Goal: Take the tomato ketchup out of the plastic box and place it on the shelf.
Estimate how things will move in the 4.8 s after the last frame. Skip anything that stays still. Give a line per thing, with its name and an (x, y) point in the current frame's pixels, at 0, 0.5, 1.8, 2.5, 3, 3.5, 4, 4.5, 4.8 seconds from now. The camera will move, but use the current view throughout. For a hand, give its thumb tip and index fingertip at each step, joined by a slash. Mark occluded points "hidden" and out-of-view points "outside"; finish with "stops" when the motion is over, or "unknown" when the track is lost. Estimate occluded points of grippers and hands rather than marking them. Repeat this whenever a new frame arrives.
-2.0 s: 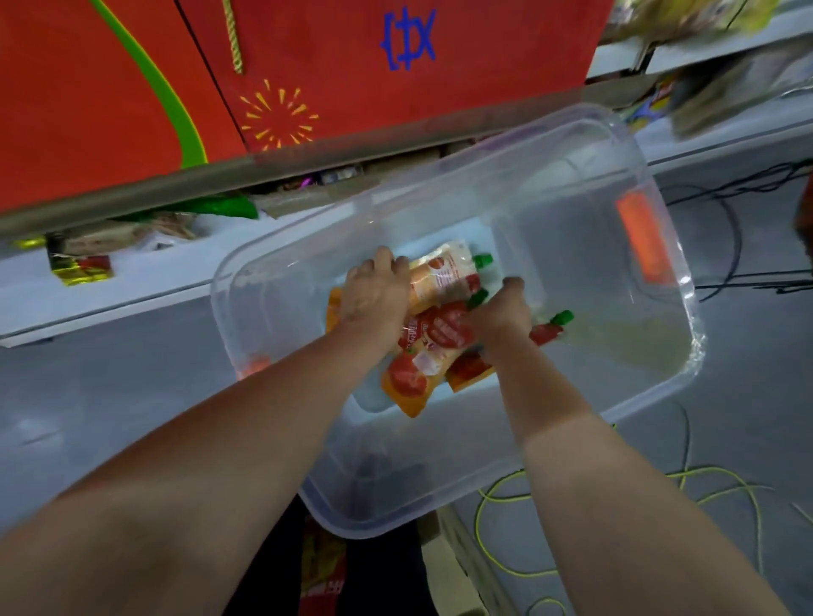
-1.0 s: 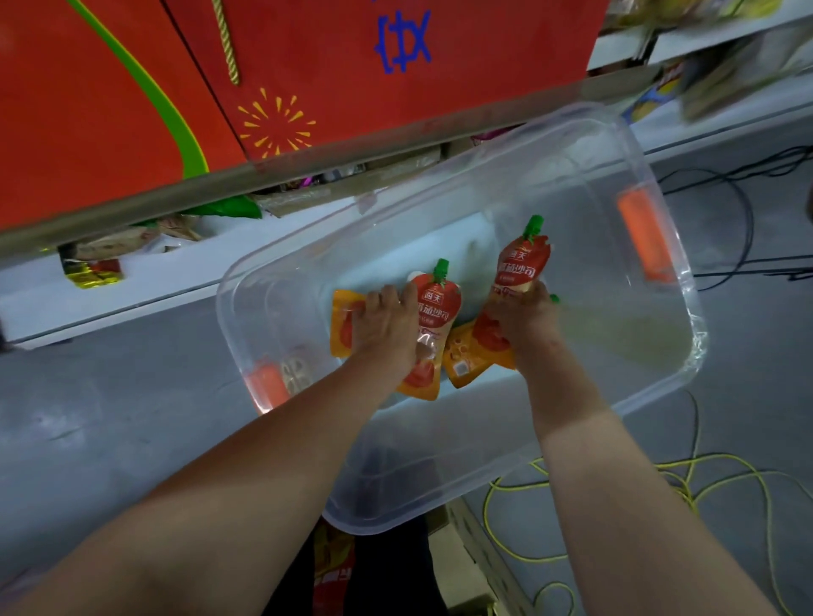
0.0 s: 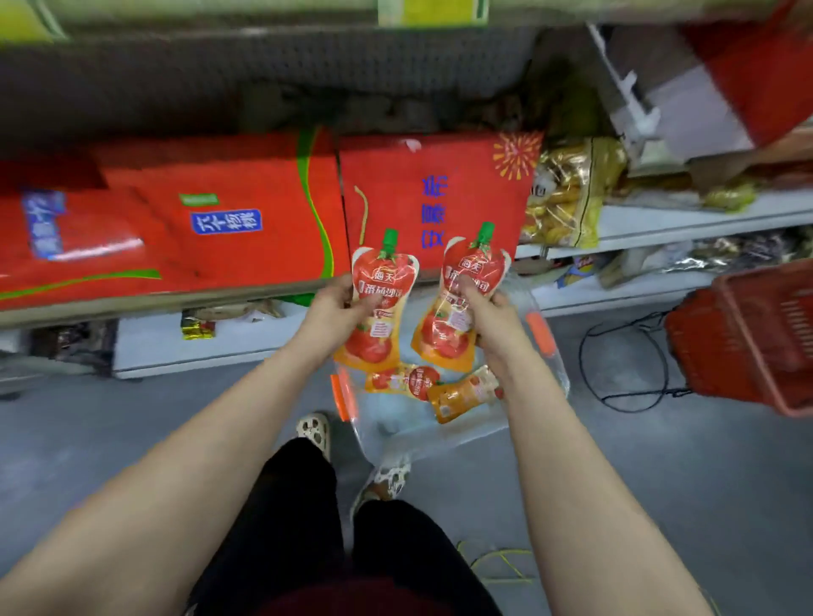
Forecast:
red ketchup pouch with green cap: (460, 302) outside outside hidden hidden hidden hidden hidden hidden
red ketchup pouch with green cap: (377, 306) (168, 56) outside outside outside outside outside stops
left hand: (379, 300)/(377, 284) (110, 4)/outside outside outside outside outside outside (399, 293)/(403, 267) (403, 356)/(408, 335)
right hand: (458, 277)/(455, 286) outside outside outside outside outside outside (466, 282)/(460, 276) (460, 358)/(472, 357)

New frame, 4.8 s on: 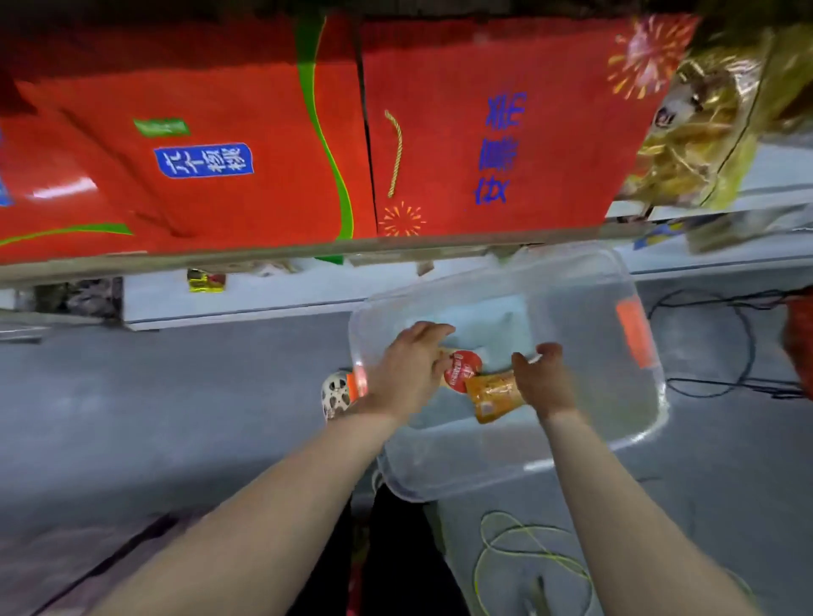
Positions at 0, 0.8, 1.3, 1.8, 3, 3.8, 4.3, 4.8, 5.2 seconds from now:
red ketchup pouch with green cap: (451, 368) (441, 361) (462, 351) (386, 329) hidden hidden hidden hidden hidden
red ketchup pouch with green cap: (502, 394) (501, 347) (522, 347) (558, 326) hidden hidden hidden hidden hidden
left hand: (442, 359)/(450, 328) (431, 367)/(435, 345) (480, 346)/(472, 333) (397, 302)/(402, 295) unknown
right hand: (517, 358)/(531, 355) (487, 346)/(525, 343) (514, 324)/(511, 324) (540, 262)/(543, 240) unknown

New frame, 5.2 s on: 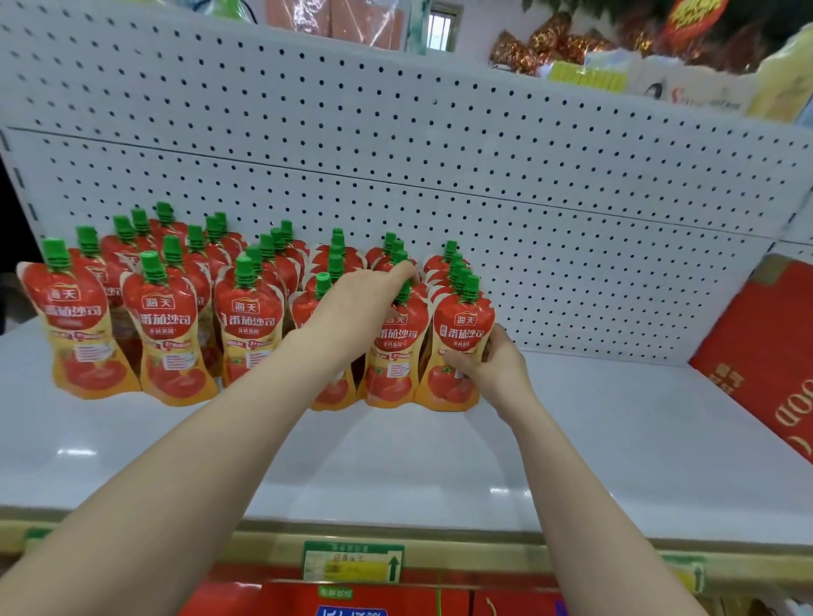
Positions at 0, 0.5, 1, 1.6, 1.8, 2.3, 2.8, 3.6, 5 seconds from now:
left hand: (388, 304)/(415, 271) (388, 303)/(410, 285) (380, 295)/(397, 249) (324, 312)/(333, 267) (331, 311)/(338, 266) (319, 415)/(330, 355) (308, 388)/(317, 324) (198, 392)/(131, 307) (112, 359)/(35, 295)
right hand: (443, 352)/(466, 329) (448, 354)/(472, 330) (460, 326)/(502, 307) (404, 301)/(403, 291) (408, 303)/(409, 276) (433, 370)/(464, 361) (445, 364)/(502, 338) (272, 388)/(258, 362) (213, 372)/(180, 343)

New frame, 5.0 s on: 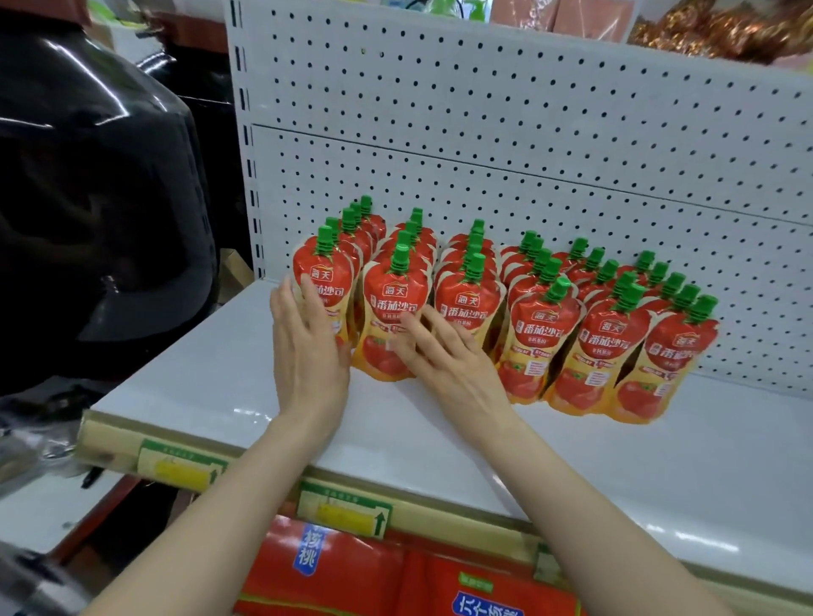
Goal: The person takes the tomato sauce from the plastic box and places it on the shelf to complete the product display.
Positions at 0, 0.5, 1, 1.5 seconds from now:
left hand: (344, 339)/(303, 278) (477, 311)/(503, 245) (474, 263)/(506, 242) (563, 289)/(572, 252)
right hand: (430, 363)/(401, 332) (554, 313)/(581, 261) (544, 275)/(547, 294) (630, 283)/(631, 289)

